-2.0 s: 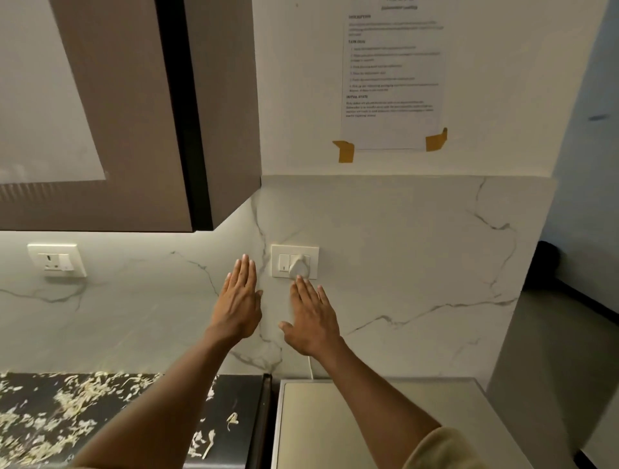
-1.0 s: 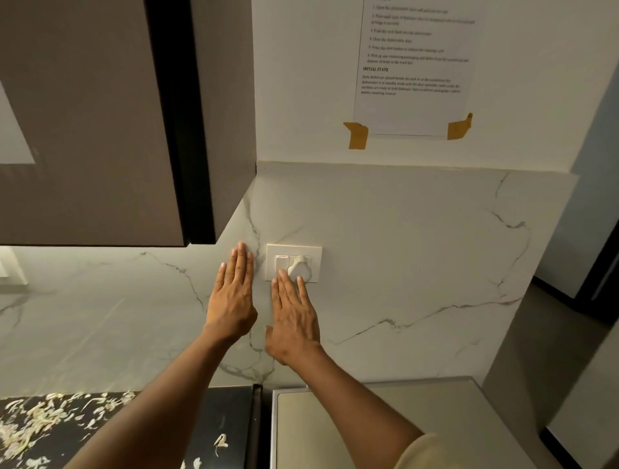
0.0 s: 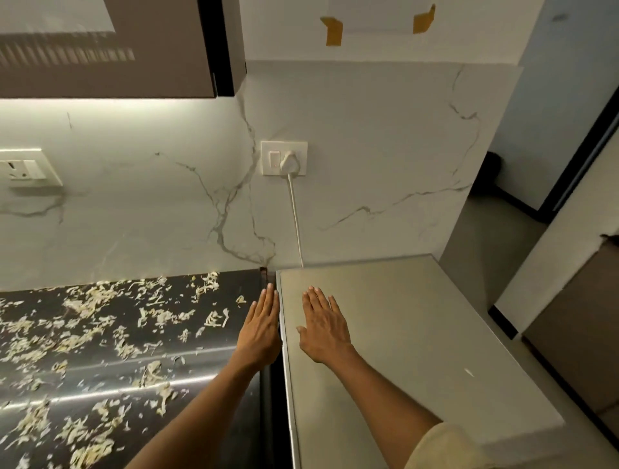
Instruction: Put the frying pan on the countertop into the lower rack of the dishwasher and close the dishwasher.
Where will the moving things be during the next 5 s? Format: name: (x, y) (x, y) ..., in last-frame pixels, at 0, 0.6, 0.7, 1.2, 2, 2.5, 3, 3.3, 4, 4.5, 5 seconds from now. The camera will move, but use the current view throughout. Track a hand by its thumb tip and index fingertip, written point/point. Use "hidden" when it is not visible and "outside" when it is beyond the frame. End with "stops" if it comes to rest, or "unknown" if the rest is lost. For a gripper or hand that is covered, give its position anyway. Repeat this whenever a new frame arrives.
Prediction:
left hand: (279, 327)/(274, 291) outside/(325, 438) outside/(330, 465) outside outside outside outside outside outside outside outside
right hand: (299, 326)/(308, 291) outside/(373, 432) outside/(385, 459) outside outside outside outside outside outside outside outside

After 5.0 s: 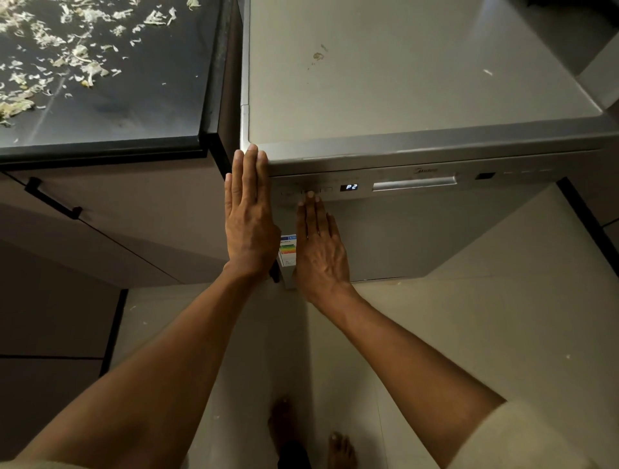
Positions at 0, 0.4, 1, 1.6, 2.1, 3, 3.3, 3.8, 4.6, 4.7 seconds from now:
left hand: (248, 218)/(253, 154) (249, 218)/(253, 154) (249, 217)/(253, 154) (248, 219)/(252, 155) (299, 216)/(296, 146) (464, 193)/(486, 129) (473, 192)/(488, 129) (473, 192)/(486, 128) (466, 193)/(485, 131) (456, 196)/(468, 134)
right hand: (292, 255)/(307, 200) (295, 260)/(308, 202) (295, 262)/(305, 202) (296, 264)/(304, 202) (373, 267)/(387, 201) (524, 249)/(551, 186) (527, 246)/(546, 183) (517, 241)/(542, 181) (505, 244)/(519, 183) (499, 240)/(504, 182)

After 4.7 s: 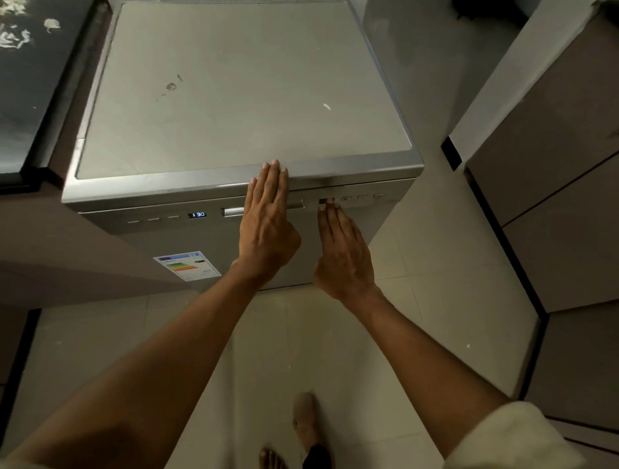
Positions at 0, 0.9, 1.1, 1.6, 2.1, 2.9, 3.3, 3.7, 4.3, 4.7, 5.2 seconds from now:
left hand: (279, 225)/(280, 170) (125, 263)/(75, 192) (131, 263)/(75, 194) (138, 263)/(74, 195) (138, 262)/(75, 195) (139, 263)/(76, 195) (137, 264)/(75, 195) (135, 266)/(76, 196) (118, 264)/(77, 193) (10, 221)/(3, 163) outside
right hand: (328, 261)/(327, 210) (236, 239)/(221, 176) (234, 241)/(221, 176) (228, 244)/(221, 175) (226, 244)/(222, 175) (224, 244)/(220, 176) (219, 244)/(220, 176) (214, 240)/(219, 174) (199, 241)/(216, 172) (82, 199)/(113, 146) outside

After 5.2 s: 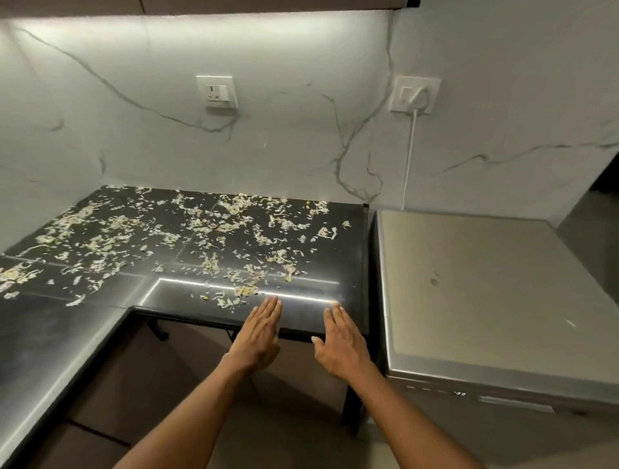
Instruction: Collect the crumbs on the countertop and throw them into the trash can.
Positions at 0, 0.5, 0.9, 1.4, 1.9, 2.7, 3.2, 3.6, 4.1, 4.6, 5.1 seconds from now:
pale crumbs and shavings: (224, 242) (224, 242) (224, 242) (251, 289) (276, 280) (271, 281) (271, 279) (278, 279) (288, 269) (267, 283) (266, 281)
left hand: (275, 324)/(278, 293) (260, 306)/(258, 285) (259, 285)/(259, 271) (199, 292)/(195, 275) (193, 294)/(189, 276) (172, 292)/(164, 274) (168, 288)/(160, 273) (177, 290)/(168, 272) (185, 290)/(175, 274) (215, 287)/(208, 269) (216, 291)/(210, 268)
right hand: (312, 333)/(328, 301) (279, 300)/(292, 275) (262, 277)/(273, 255) (212, 298)/(208, 276) (216, 276)/(217, 259) (183, 291)/(183, 274) (185, 280)/(189, 261) (202, 269)/(205, 253) (224, 269)/(229, 253) (234, 289)/(245, 262) (231, 294)/(245, 262)

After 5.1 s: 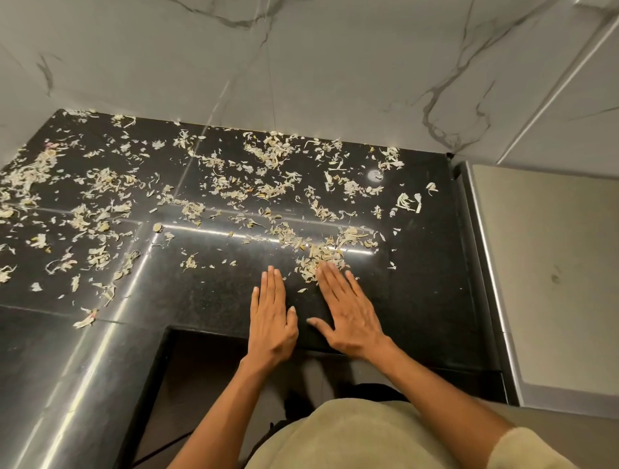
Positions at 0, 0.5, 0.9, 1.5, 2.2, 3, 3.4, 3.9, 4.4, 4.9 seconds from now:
pale crumbs and shavings: (319, 256) (318, 260) (320, 258) (312, 255) (325, 239) (324, 222) (322, 210) (312, 212) stops
left hand: (290, 307)/(275, 271) (292, 309)/(275, 272) (292, 310)/(274, 273) (304, 299)/(280, 271) (343, 263)/(314, 241) (275, 277)/(250, 257) (228, 294)/(200, 281) (205, 289)/(176, 281) (205, 289)/(177, 281) (222, 274)/(194, 267)
right hand: (312, 312)/(325, 265) (324, 339)/(336, 275) (337, 306)/(350, 265) (317, 266)/(335, 233) (368, 268)/(395, 243) (289, 265)/(280, 237) (235, 282)/(223, 254) (213, 250)/(208, 225) (208, 267)/(201, 240) (230, 288)/(215, 264)

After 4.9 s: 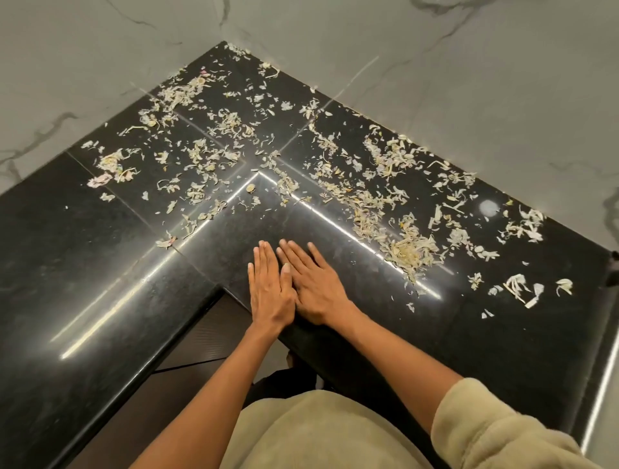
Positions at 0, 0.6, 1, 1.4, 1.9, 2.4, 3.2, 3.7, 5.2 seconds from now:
pale crumbs and shavings: (406, 250) (402, 243) (407, 244) (383, 224) (381, 222) (391, 224) stops
left hand: (284, 266)/(265, 244) (351, 272)/(332, 242) (369, 275)/(353, 245) (361, 270)/(348, 243) (386, 272)/(358, 248) (399, 280)/(374, 251) (420, 303)/(399, 266) (420, 295)/(398, 260) (434, 285)/(413, 251)
right hand: (285, 281)/(284, 249) (394, 277)/(424, 248) (392, 268)/(436, 256) (404, 267)/(425, 242) (476, 291)/(520, 286) (478, 314)/(514, 299) (521, 376)/(568, 378) (447, 292)/(475, 273) (449, 294)/(492, 282)

